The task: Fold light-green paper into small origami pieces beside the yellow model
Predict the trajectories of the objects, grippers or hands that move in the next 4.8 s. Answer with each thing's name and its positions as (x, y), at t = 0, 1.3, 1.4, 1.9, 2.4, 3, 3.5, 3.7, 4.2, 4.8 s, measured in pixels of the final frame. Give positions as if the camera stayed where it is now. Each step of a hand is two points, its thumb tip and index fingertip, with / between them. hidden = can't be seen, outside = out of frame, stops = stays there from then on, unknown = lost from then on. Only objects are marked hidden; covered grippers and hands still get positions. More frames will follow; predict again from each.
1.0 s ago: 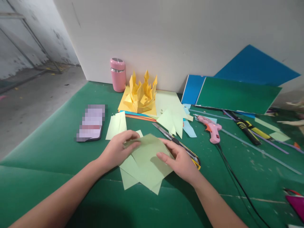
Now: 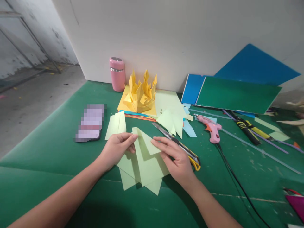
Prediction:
light-green paper sheet: (150, 157) (151, 139) (153, 138) (152, 137) (154, 138) (155, 146) (157, 140) (156, 140) (155, 144) (155, 146)
left hand: (139, 135)/(135, 146) (145, 145)/(145, 144) (151, 155)/(148, 148) (147, 148)/(140, 149) (145, 149)/(148, 150) (146, 150)/(150, 149) (148, 151)/(157, 157) (148, 148)/(155, 157) (150, 150)/(145, 137) (150, 148)/(144, 146)
right hand: (162, 149)/(151, 141) (153, 154)/(153, 157) (154, 152)/(156, 156) (159, 151)/(165, 130) (153, 154)/(153, 148) (145, 168)/(142, 149) (151, 155)/(151, 147) (153, 151)/(153, 149) (154, 148)/(153, 147) (152, 149)/(155, 152)

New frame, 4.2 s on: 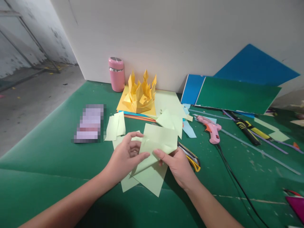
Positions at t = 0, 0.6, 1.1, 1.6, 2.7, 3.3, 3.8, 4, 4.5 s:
light-green paper sheet: (155, 145) (155, 147) (155, 147) (152, 146) (146, 147) stops
left hand: (149, 151)/(144, 138) (150, 150)/(144, 147) (149, 149)/(144, 148) (142, 145)/(140, 147) (139, 146)/(142, 150) stops
right hand: (153, 149)/(153, 148) (152, 150)/(154, 153) (153, 149)/(152, 150) (155, 147)/(160, 151) (141, 171)/(135, 165) (137, 178)/(131, 170) (135, 182)/(127, 174) (135, 183)/(127, 176) (134, 182)/(127, 173)

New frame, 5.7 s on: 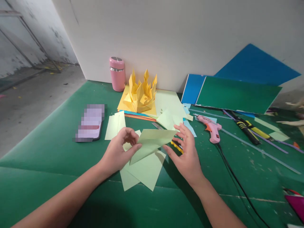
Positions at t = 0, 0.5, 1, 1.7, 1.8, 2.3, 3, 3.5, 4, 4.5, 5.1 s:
light-green paper sheet: (150, 142) (145, 156) (144, 158) (143, 154) (143, 154) (145, 151) (147, 150) (147, 150) (147, 151) (146, 147) (147, 146)
left hand: (138, 142)/(136, 139) (131, 146)/(136, 154) (136, 147)/(146, 147) (137, 144)/(144, 146) (137, 139)/(141, 145) (139, 150)/(143, 146) (141, 149)/(148, 152) stops
right hand: (166, 143)/(177, 124) (168, 154)/(153, 157) (160, 161)/(151, 160) (159, 153)/(156, 158) (158, 151)/(157, 155) (154, 146)/(159, 154) (158, 148)/(159, 144) (162, 150)/(160, 155) (158, 152)/(157, 162) (141, 156)/(141, 166) (138, 154)/(139, 161)

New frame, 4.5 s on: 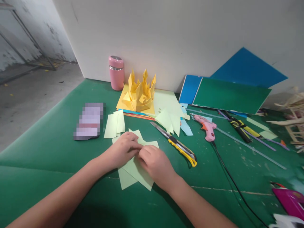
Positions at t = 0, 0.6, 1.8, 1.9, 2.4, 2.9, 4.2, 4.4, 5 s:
yellow and black utility knife: (176, 143) (176, 143) (172, 142) (173, 142) (172, 150) (170, 152) (168, 156) (167, 156) (161, 157)
left hand: (138, 147)/(146, 152) (140, 147)/(145, 150) (136, 148)/(137, 150) (137, 148)/(138, 151) (137, 145)/(144, 149) stops
right hand: (140, 153)/(140, 163) (138, 151)/(138, 158) (177, 145)/(167, 138) (178, 144)/(168, 137) (168, 155)/(161, 147) (171, 153)/(160, 150) (168, 158)/(158, 155) (167, 158)/(156, 154) (162, 160)/(153, 158)

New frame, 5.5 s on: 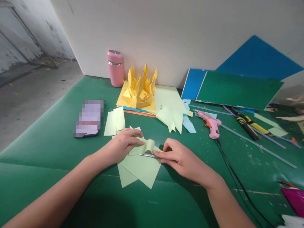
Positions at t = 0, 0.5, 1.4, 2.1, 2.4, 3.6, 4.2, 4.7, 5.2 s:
yellow and black utility knife: (161, 155) (157, 157) (169, 140) (178, 144) stops
light-green paper sheet: (143, 147) (143, 147) (146, 148) (152, 154) (155, 152) (167, 111) stops
light-green paper sheet: (143, 167) (143, 167) (143, 167) (143, 167) (143, 167) (143, 167) (146, 154) (152, 135) (140, 138)
light-green paper strip: hidden hidden (154, 151) (161, 163) (167, 163) (116, 118) stops
left hand: (139, 141)/(145, 146) (138, 142)/(145, 146) (143, 150)/(145, 145) (149, 150)/(152, 154) (151, 149)/(153, 154) (139, 148)/(141, 132) (138, 142)/(143, 131) (136, 131)/(123, 114) (133, 129)/(132, 127)
right hand: (161, 158)/(151, 156) (158, 159)/(148, 156) (167, 141)/(162, 134) (152, 152)/(156, 148) (154, 151)/(159, 151) (150, 155)/(148, 140) (157, 150)/(153, 137) (169, 139)/(175, 130) (156, 159)/(141, 156)

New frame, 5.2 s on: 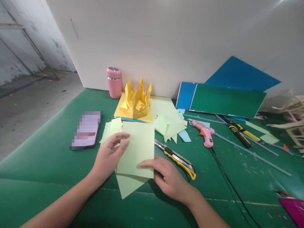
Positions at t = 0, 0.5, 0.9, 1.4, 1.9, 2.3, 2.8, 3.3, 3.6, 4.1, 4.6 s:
light-green paper sheet: (136, 149) (146, 154) (148, 150) (154, 149) (156, 148) (157, 146) (144, 151) stops
left hand: (130, 140)/(129, 138) (148, 168)/(148, 152) (145, 158)/(135, 138) (146, 160)/(141, 152) (147, 161)/(140, 158) (146, 162)/(140, 161) (139, 153)/(139, 151) (138, 154)/(140, 153) (137, 155)/(141, 157) stops
right hand: (152, 171)/(137, 168) (148, 164)/(153, 161) (147, 169)/(150, 146) (149, 157)/(148, 152) (152, 154)/(151, 151) (147, 160)/(145, 153) (144, 162)/(151, 144) (146, 163)/(155, 142) (145, 171)/(141, 174) (144, 179)/(137, 180) (140, 183)/(134, 182)

